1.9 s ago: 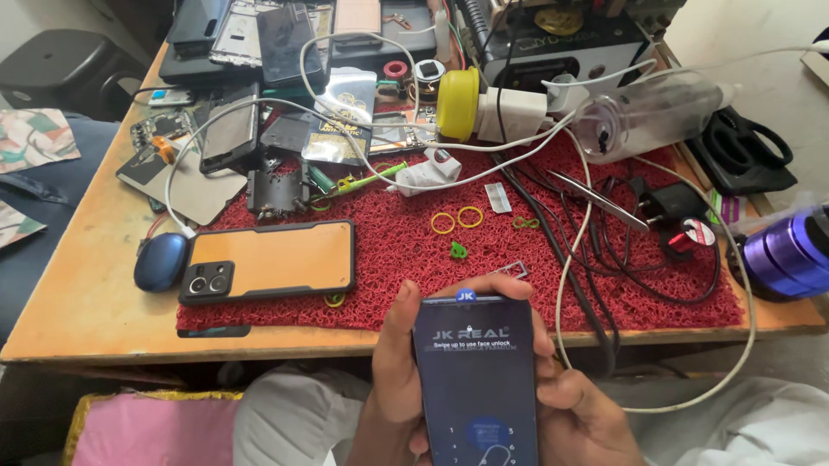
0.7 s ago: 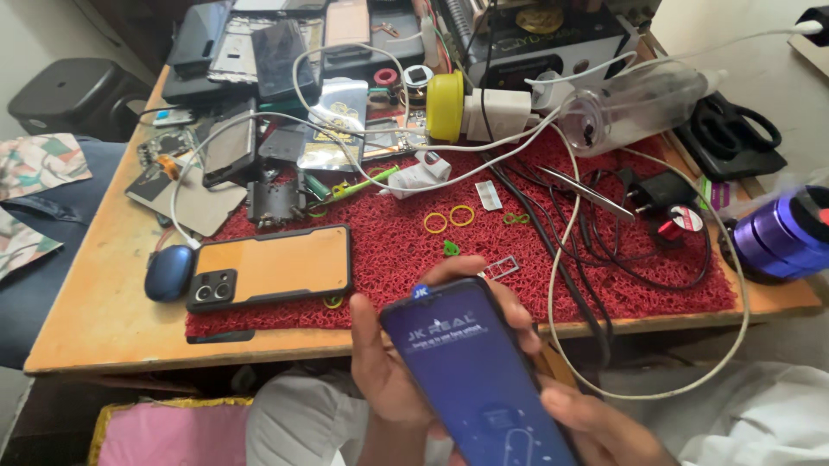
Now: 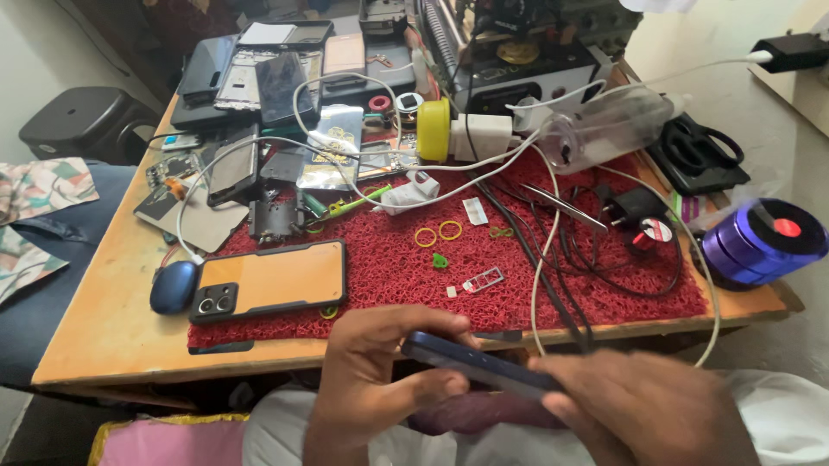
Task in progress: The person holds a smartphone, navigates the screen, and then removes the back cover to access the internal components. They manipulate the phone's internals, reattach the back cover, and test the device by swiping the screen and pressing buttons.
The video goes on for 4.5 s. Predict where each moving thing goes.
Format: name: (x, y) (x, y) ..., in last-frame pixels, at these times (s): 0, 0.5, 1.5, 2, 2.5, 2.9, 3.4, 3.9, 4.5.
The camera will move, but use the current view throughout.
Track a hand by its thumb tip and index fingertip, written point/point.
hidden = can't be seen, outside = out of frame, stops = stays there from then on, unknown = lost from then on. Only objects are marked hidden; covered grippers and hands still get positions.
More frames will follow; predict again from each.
dark blue smartphone: (518, 378) (471, 300) (487, 302) (503, 292) (503, 280) (487, 288) (472, 316) (463, 332) (465, 328)
left hand: (459, 384)/(459, 326) (451, 318)/(448, 291) (468, 318)/(456, 294) (476, 312)/(469, 289) (478, 295)/(469, 274) (345, 272)/(409, 215) (344, 273)/(457, 232) (337, 280)/(460, 248) (344, 274)/(469, 240)
right hand: (552, 407)/(553, 367) (485, 311)/(478, 287) (509, 303)/(502, 297) (520, 293)/(516, 291) (516, 291)/(498, 268) (559, 310)/(548, 293) (530, 340)/(513, 310) (519, 352)/(498, 315) (523, 350)/(504, 308)

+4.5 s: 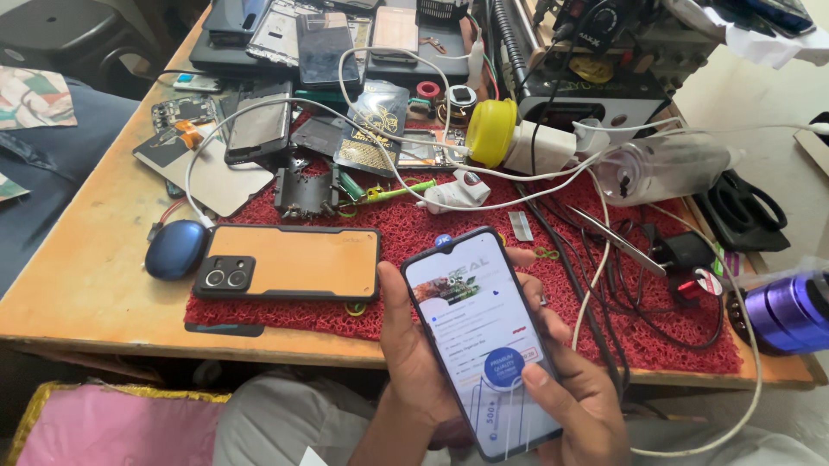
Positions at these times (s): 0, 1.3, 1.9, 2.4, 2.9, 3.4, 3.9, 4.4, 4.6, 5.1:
dark blue smartphone: (486, 343) (512, 380) (513, 382) (514, 391) (485, 359) (492, 361) (510, 343) (520, 338) (533, 343) (553, 363)
left hand: (374, 266)/(521, 255) (424, 271)/(560, 302) (427, 279)/(562, 313) (440, 288)/(531, 311) (385, 251)/(511, 269) (400, 250)/(512, 274) (432, 260)/(506, 281) (504, 333)/(468, 213) (562, 395)/(485, 229) (561, 398)/(491, 246)
right hand: (533, 373)/(514, 325) (567, 367)/(545, 334) (577, 360)/(557, 325) (583, 373)/(554, 318) (598, 452)/(503, 385) outside/(503, 383) (612, 416)/(528, 375) (559, 396)/(511, 357) (557, 397)/(515, 358) (564, 420)/(529, 382)

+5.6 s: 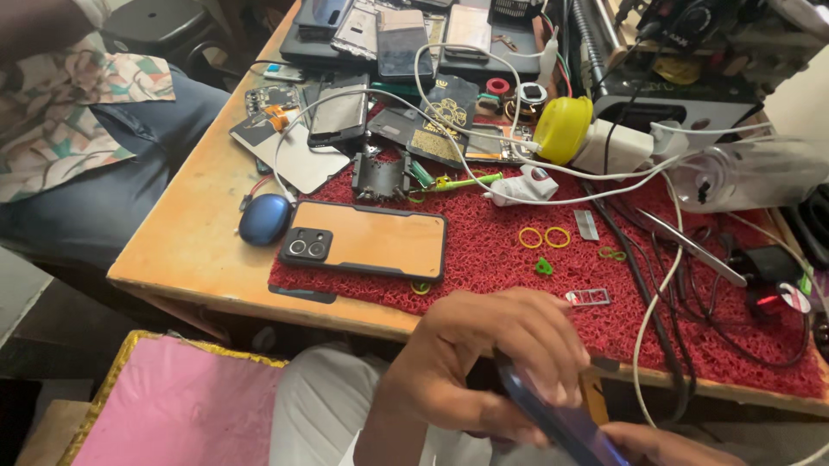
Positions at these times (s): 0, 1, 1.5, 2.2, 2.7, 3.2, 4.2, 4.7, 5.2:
dark blue smartphone: (560, 414) (566, 288) (568, 358) (579, 359) (560, 343) (576, 382) (602, 361) (600, 355) (599, 353)
left hand: (535, 443)/(540, 395) (527, 283)/(547, 253) (555, 342)/(575, 320) (541, 371)/(541, 332) (544, 354)/(542, 322) (554, 368)/(547, 343) (578, 361)/(578, 326) stops
right hand: (616, 453)/(585, 414) (541, 369)/(634, 306) (603, 409)/(632, 381) (607, 380)/(617, 351) (579, 361)/(586, 331) (625, 432)/(609, 401) (659, 420)/(642, 385) (637, 414)/(622, 384) (628, 399)/(616, 372)

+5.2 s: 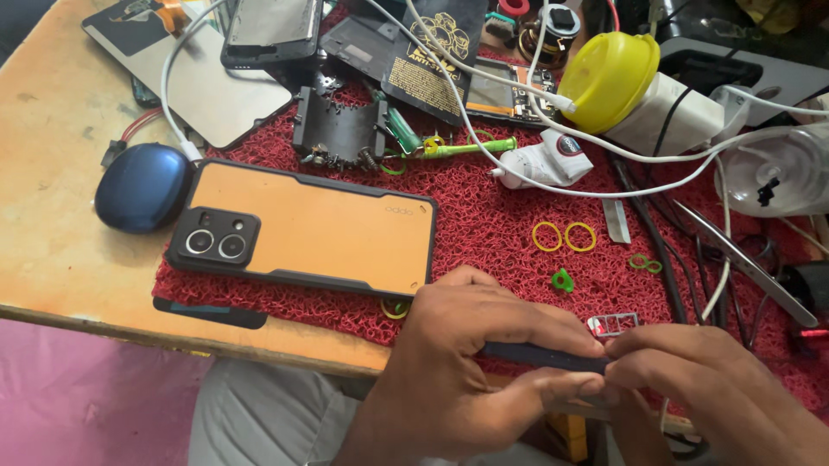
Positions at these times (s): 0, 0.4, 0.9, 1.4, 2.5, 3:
dark blue smartphone: (600, 365) (604, 370) (604, 366) (616, 359) (614, 344) (609, 350)
left hand: (590, 399)/(588, 353) (592, 406)/(591, 358) (590, 399)/(590, 353) (590, 389)/(580, 348) (591, 368)/(583, 330) (593, 375)/(583, 341)
right hand: (614, 404)/(604, 373) (616, 390)/(626, 380) (632, 412)/(615, 387) (640, 359)/(618, 338) (637, 342)/(618, 339) (629, 344)/(608, 341)

